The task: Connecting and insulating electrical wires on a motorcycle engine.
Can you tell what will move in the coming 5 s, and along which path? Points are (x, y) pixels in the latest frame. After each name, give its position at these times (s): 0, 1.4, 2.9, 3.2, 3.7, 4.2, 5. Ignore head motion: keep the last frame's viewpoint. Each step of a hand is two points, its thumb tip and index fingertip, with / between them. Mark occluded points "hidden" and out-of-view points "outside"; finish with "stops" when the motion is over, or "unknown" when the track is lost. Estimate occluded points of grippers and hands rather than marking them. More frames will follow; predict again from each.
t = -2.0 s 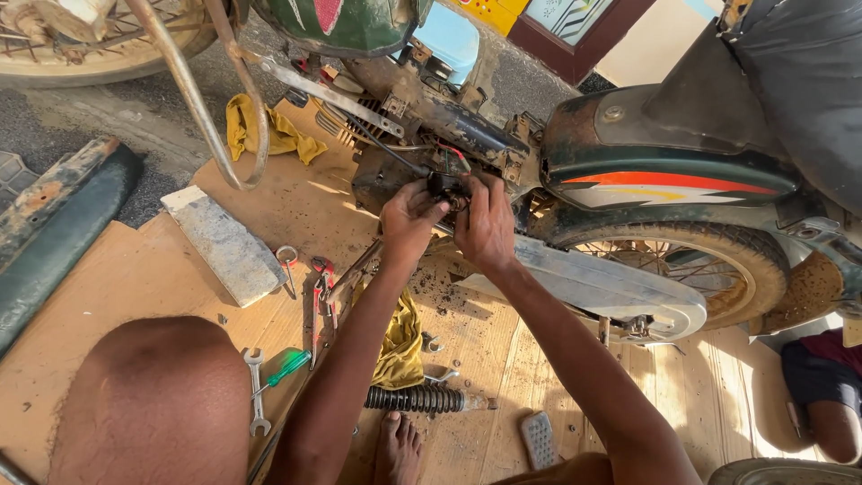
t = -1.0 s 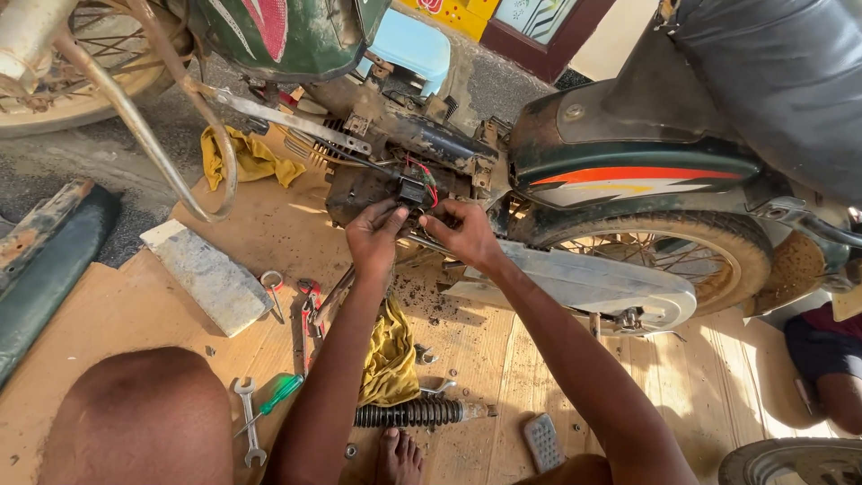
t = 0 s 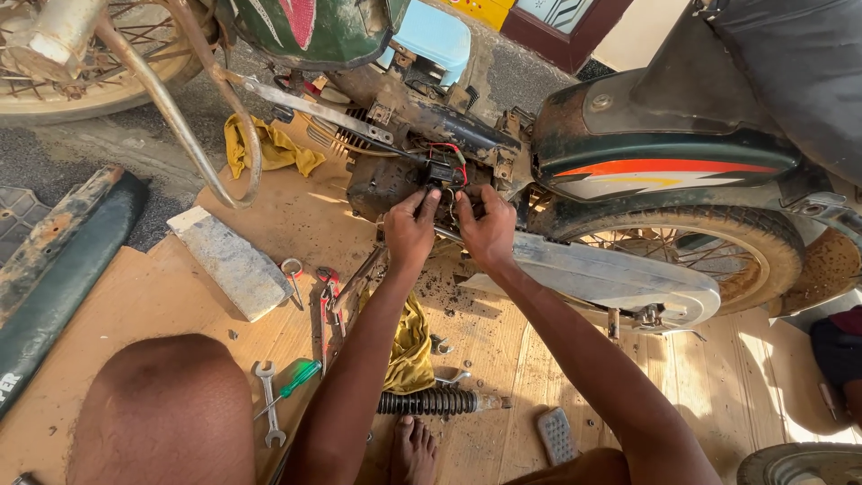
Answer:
black ignition coil with wires: (440, 175) (457, 193) (466, 197) (468, 197) (469, 197) (475, 208) (484, 210)
black spark plug cable: (384, 145) (374, 151) (332, 189) (356, 167) (410, 166) (408, 167) (374, 157)
left hand: (436, 192)/(424, 194) (417, 191)/(419, 188) (336, 205)/(338, 204) (386, 196)/(374, 195) (455, 182)/(461, 176) (447, 186)/(435, 179) (384, 200)/(385, 188)
right hand: (459, 193)/(466, 198) (454, 212)/(465, 191) (468, 215)/(476, 192) (483, 197)/(476, 196) (485, 197)/(475, 191) (481, 210)/(473, 187) (496, 210)/(476, 186)

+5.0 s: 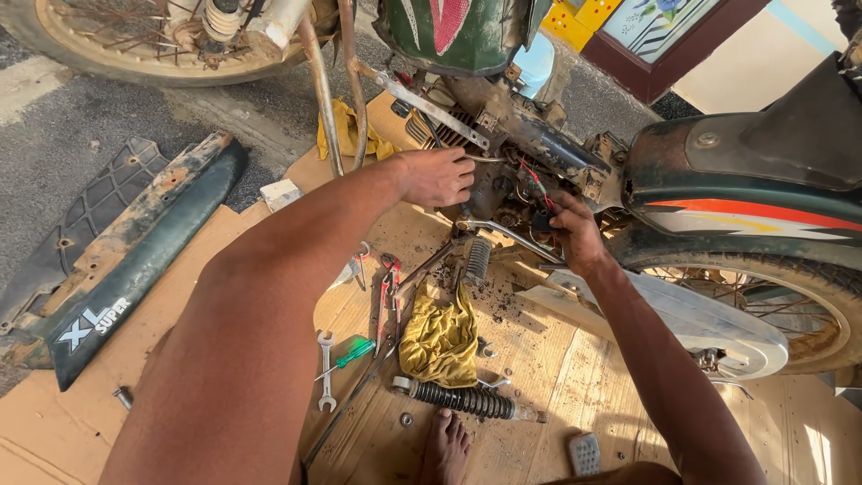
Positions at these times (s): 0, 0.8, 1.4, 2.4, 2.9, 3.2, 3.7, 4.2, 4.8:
black ignition coil with wires: (543, 220) (537, 214) (545, 217) (538, 212) (538, 209) (541, 206) (531, 204) (522, 199) (519, 203)
black spark plug cable: (442, 148) (427, 145) (445, 163) (448, 166) (438, 153) (429, 159) (385, 244) (378, 245) (357, 223)
left hand: (443, 192)/(446, 181) (407, 190)/(417, 182) (453, 229)/(449, 219) (434, 224)/(428, 214) (443, 206)/(434, 198) (414, 164)/(406, 161) (380, 265)/(391, 255) (380, 267)/(382, 268) (361, 219)/(365, 209)
right hand: (556, 222)/(538, 194) (552, 220)/(546, 195) (552, 221)/(545, 198) (550, 212)/(541, 190) (552, 211)/(543, 190) (552, 208)/(545, 188) (543, 206)/(537, 192) (535, 196)/(523, 180) (533, 202)/(520, 182)

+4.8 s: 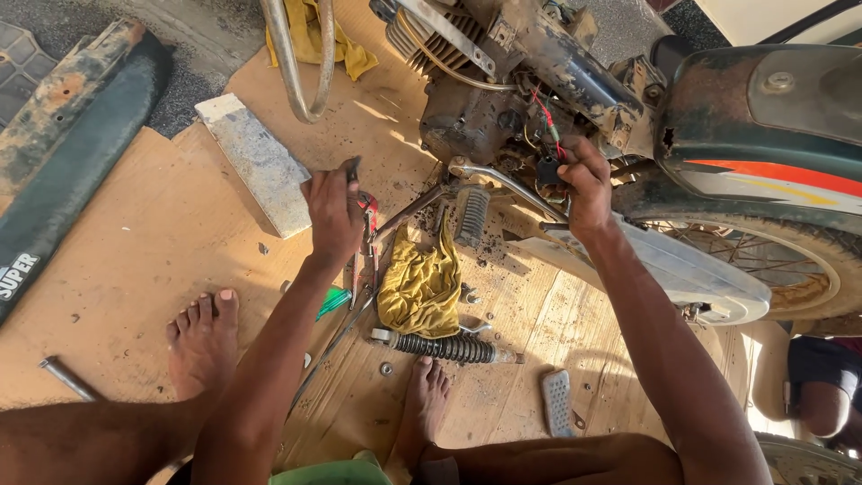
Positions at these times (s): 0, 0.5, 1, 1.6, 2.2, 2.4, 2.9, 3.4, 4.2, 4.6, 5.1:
black spark plug cable: (349, 182) (420, 189) (472, 191) (466, 194) (454, 195) (434, 205) (429, 210) (437, 201) (457, 194) (392, 192) (396, 172)
left hand: (354, 178)/(358, 165) (448, 183)/(442, 169) (507, 180)/(502, 167) (515, 180)/(509, 167) (516, 180)/(509, 173) (514, 170)/(504, 166) (502, 172)/(497, 176) (515, 179)/(498, 191) (501, 187)/(497, 203) (402, 201)/(400, 203) (364, 140)/(396, 139)
right hand: (566, 172)/(551, 145) (557, 173)/(548, 146) (554, 168)/(552, 142) (548, 172)/(545, 146) (546, 175)/(541, 149) (543, 178)/(540, 148) (535, 186)/(546, 150) (539, 190)/(553, 149) (542, 187)/(553, 155) (539, 186)/(549, 163) (542, 177)/(549, 155)

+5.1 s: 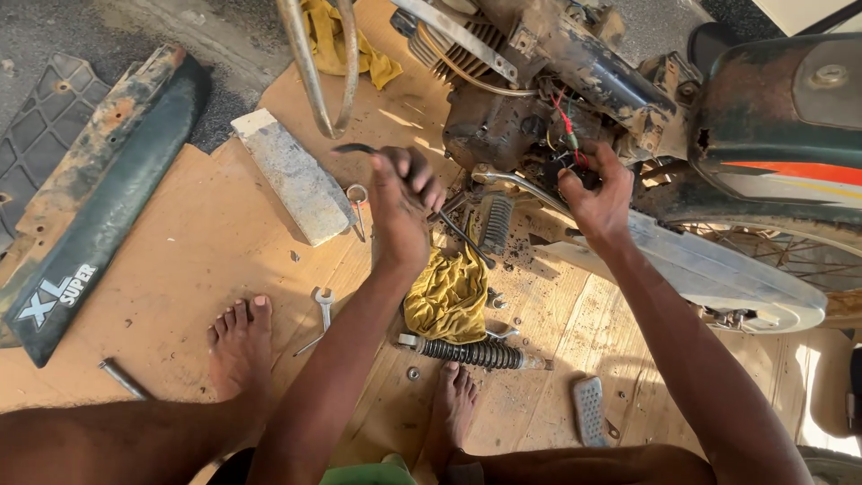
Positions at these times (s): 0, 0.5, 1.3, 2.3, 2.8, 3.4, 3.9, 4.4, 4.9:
black ignition coil with wires: (575, 170) (567, 174) (563, 174) (555, 176) stops
black spark plug cable: (418, 189) (441, 161) (440, 161) (442, 169) (441, 170) (441, 171) (442, 171) (442, 182) (431, 178)
left hand: (384, 163)/(416, 157) (449, 169)/(408, 131) (432, 168)/(344, 153) (446, 174)/(412, 171) (449, 174)/(418, 176) (446, 177)/(412, 177) (447, 177)/(419, 180) (485, 180)/(476, 165) (539, 166)/(534, 154)
right hand: (570, 175)/(575, 152) (560, 178)/(579, 143) (550, 177)/(565, 148) (548, 184)/(559, 155) stops

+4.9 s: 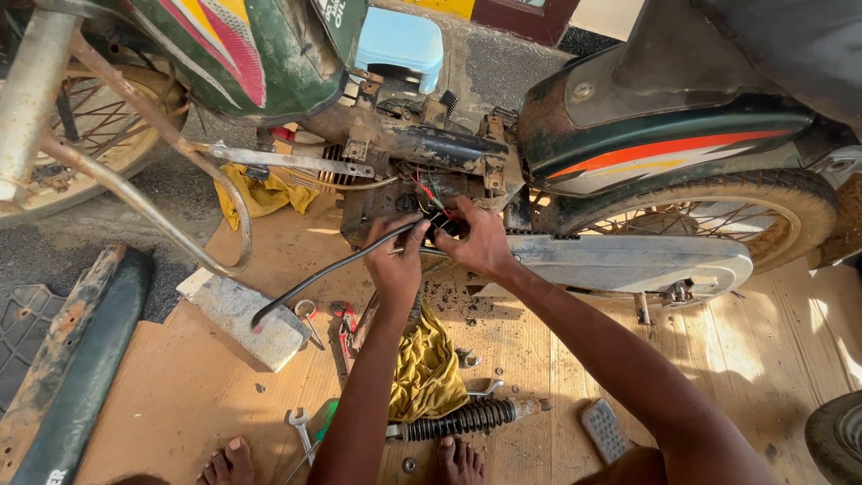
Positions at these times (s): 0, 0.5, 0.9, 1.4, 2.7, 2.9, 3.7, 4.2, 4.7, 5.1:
black spark plug cable: (337, 264) (321, 275) (320, 250) (307, 258) (308, 179) (307, 178) (311, 179) (314, 166) (310, 180) (309, 179)
left hand: (423, 224)/(416, 216) (423, 230)/(420, 220) (428, 224)/(422, 220) (428, 225)/(423, 217) (440, 195)/(427, 203) (441, 195)/(430, 204) (443, 199)/(431, 206) (449, 202)/(434, 204) (442, 197)/(438, 206) (442, 199)/(435, 207)
right hand: (442, 235)/(449, 208) (445, 241)/(449, 213) (445, 243)/(450, 215) (445, 244)/(451, 223) (447, 232)/(452, 233) (446, 231)/(452, 236) (449, 226)/(455, 230) (455, 221)/(460, 224) (450, 221)/(456, 222) (452, 226)/(455, 229)

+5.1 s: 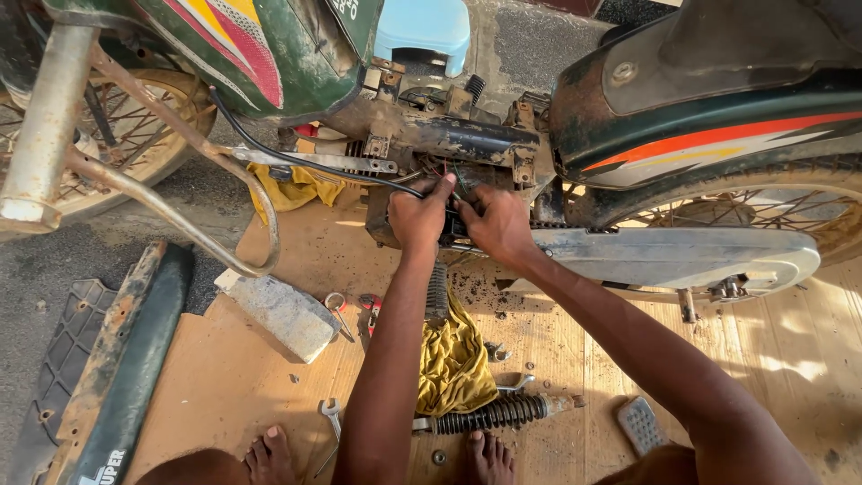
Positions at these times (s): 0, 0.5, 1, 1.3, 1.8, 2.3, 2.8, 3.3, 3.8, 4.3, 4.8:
black ignition coil with wires: (455, 222) (455, 223) (433, 241) (416, 242) (417, 243) (422, 236) (422, 237) (431, 227) (433, 236) (439, 236) (444, 226)
black spark plug cable: (312, 166) (310, 168) (297, 257) (286, 267) (283, 255) (294, 255) (295, 258) (320, 227) (331, 236) (368, 218) (338, 236)
left hand: (451, 179)/(445, 187) (449, 177)/(444, 186) (414, 212)/(414, 220) (399, 234)/(396, 223) (409, 240)/(401, 219) (381, 235)/(387, 221) (388, 237)/(388, 226) (302, 263)/(304, 250) (275, 239)/(287, 221) (332, 235)/(326, 231) (262, 300)/(250, 288)
right hand: (463, 207)/(466, 209) (463, 196)/(471, 200) (471, 192)/(474, 199) (486, 198)/(482, 199) (410, 269)/(411, 212) (422, 262)/(425, 221) (429, 275)/(429, 220) (424, 257)/(452, 216) (430, 268)/(461, 232) (427, 264)/(458, 224) (435, 256)/(461, 217)

